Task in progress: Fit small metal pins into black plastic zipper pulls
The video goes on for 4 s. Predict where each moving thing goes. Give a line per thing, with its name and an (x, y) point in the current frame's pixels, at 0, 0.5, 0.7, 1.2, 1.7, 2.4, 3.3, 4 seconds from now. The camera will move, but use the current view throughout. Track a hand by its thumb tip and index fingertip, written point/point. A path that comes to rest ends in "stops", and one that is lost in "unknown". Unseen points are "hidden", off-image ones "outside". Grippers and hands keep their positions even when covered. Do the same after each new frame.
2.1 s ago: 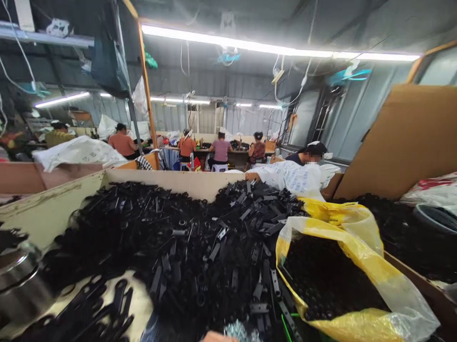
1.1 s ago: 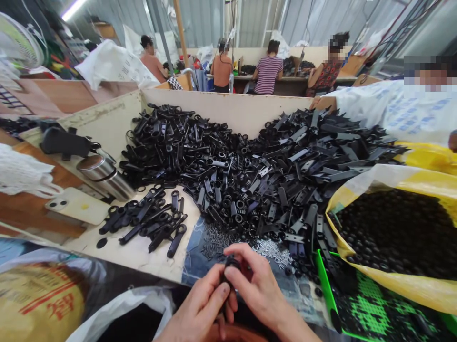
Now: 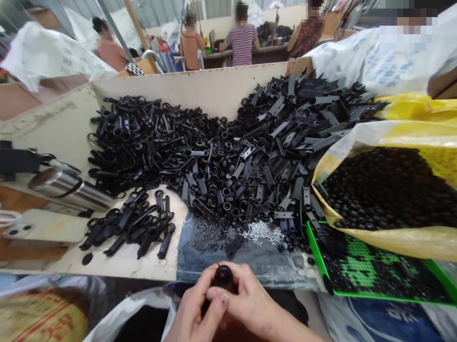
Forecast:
black plastic ring-ended zipper pull: (222, 279) (223, 280) (227, 287) (256, 306) hidden hidden (203, 273) (164, 244)
flat black plastic lever piece: (234, 245) (234, 245) (234, 245) (234, 245) (234, 245) (235, 261) (205, 276) (167, 247)
left hand: (223, 288)/(225, 265) (223, 293)/(222, 267) (223, 289)/(235, 283) (263, 319)/(262, 316) (260, 292)/(263, 313) (259, 308)/(261, 319) (208, 294)/(201, 288) (156, 254)/(167, 256)
right hand: (208, 290)/(209, 289) (210, 287)/(208, 287) (219, 296)/(215, 289) (262, 283)/(261, 281) (246, 261)/(247, 254) (239, 246)/(231, 237) (228, 246)/(229, 236) (163, 220)/(166, 230)

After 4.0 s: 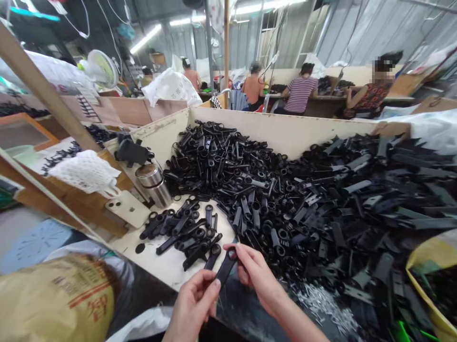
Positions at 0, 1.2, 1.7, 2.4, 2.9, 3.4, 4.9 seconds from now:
black plastic ring-ended zipper pull: hidden hidden hidden hidden hidden (282, 315) outside
left hand: (221, 276)/(220, 281) (203, 247)/(195, 237) unknown
right hand: (236, 243)/(225, 251) (322, 301)/(309, 296) (285, 313)/(279, 305) (322, 298)/(308, 288) (291, 274)/(283, 273) (298, 314)/(288, 290) outside

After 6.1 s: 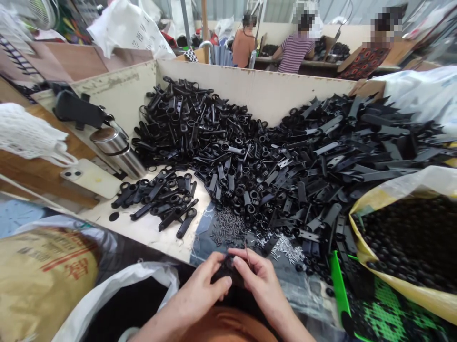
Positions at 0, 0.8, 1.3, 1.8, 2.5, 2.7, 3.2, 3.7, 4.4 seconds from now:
black plastic ring-ended zipper pull: (225, 268) (225, 274) (223, 288) (225, 247) (219, 244) (220, 245) (223, 250) (224, 249) (223, 244)
thin metal needle tool: (247, 253) hidden hidden hidden (252, 233) (254, 235) hidden hidden hidden
left hand: (230, 281)/(231, 262) (238, 282)/(228, 268) (232, 299)/(233, 291) (222, 250)/(224, 247) (237, 242)/(231, 250) (238, 243)/(232, 253) (239, 253)/(234, 256) (233, 252)/(233, 256) (239, 242)/(239, 250)
right hand: (234, 257)/(227, 253) (232, 268)/(223, 256) (230, 287)/(223, 277) (236, 243)/(232, 252) (237, 243)/(235, 248) (239, 245)/(237, 250) (240, 251)/(237, 258) (238, 251)/(235, 259) (238, 244)/(232, 245)

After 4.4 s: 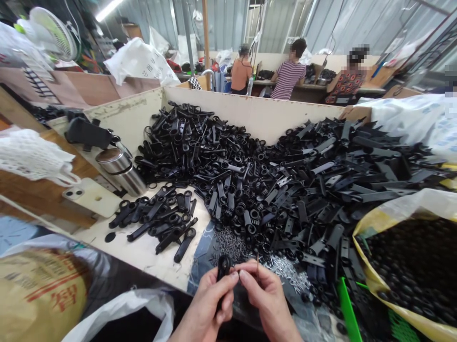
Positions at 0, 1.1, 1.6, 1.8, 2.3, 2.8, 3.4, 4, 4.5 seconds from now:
black plastic ring-ended zipper pull: (223, 272) (215, 281) (237, 287) (225, 286) (224, 290) (228, 287) (235, 291) stops
small metal pin: hidden (273, 265) (262, 286) (257, 288) (243, 294) (245, 295) (251, 293) hidden hidden
left hand: (240, 270)/(240, 278) (228, 279)/(226, 285) (234, 288)/(240, 292) (243, 283)/(239, 292) (243, 289)/(238, 299) (248, 292)/(243, 298) (252, 285)/(240, 297) (245, 319)/(246, 289) (241, 310)/(233, 276)
right hand: (239, 271)/(233, 271) (274, 262)/(270, 264) (270, 285)/(262, 291) (261, 287)/(253, 292) (251, 296)/(244, 305) (251, 291)/(245, 297) (256, 295)/(252, 293) (255, 294)/(253, 291) (247, 292)/(243, 289)

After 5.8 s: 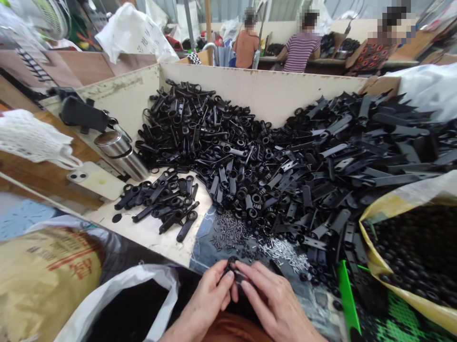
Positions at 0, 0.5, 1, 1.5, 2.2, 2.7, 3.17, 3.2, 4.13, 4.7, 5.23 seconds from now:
black plastic ring-ended zipper pull: (230, 269) (232, 268) (231, 267) (231, 264) (222, 263) (228, 280) (223, 242) (223, 241) (228, 235) (232, 257) hidden
flat black plastic lever piece: hidden (281, 272) (281, 272) (281, 272) (281, 272) (271, 258) (248, 248) (244, 247) (229, 241) (229, 262) hidden
left hand: (241, 267)/(239, 276) (240, 267)/(239, 275) (239, 266)/(236, 271) (237, 264)/(239, 270) (232, 267)/(226, 259) (234, 274)/(236, 262) (237, 246)/(224, 227) (237, 246)/(224, 227) unknown
right hand: (247, 282)/(234, 266) (256, 282)/(239, 270) (256, 282)/(239, 272) (256, 281)/(240, 269) (275, 292)/(260, 278) (276, 261)/(268, 252) (266, 249)/(262, 253) (261, 248)/(257, 254) (241, 251)/(244, 261) (229, 258)/(233, 261) (246, 237)/(240, 236)

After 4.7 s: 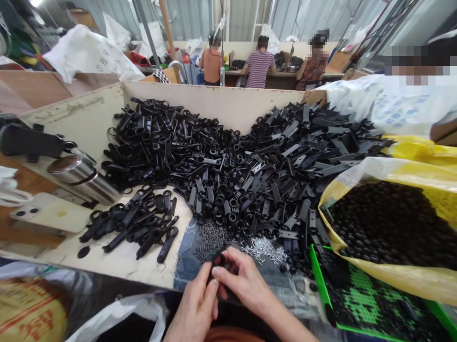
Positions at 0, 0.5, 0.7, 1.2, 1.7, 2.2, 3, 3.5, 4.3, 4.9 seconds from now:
black plastic ring-ended zipper pull: hidden hidden hidden hidden hidden (237, 225) (217, 274) (219, 297) (216, 274) (216, 279)
thin metal needle tool: hidden hidden hidden hidden hidden hidden (239, 305) (247, 332) (234, 260) (232, 252)
left hand: (220, 276)/(218, 266) (150, 223)/(140, 208) (159, 226)/(155, 210) (227, 215)/(233, 204) (214, 188)/(212, 191) (237, 222)/(231, 216) (219, 278)/(228, 261) (223, 305)/(233, 303) (218, 275)/(224, 258) (226, 286)/(218, 266)
right hand: (213, 269)/(218, 271) (228, 244)/(224, 244) (236, 224)/(235, 222) (250, 223)/(249, 225) (255, 229)/(252, 235) (254, 231)/(249, 216) (238, 276)/(218, 267) (236, 298)/(222, 295) (222, 263)/(214, 251) (219, 258)/(210, 260)

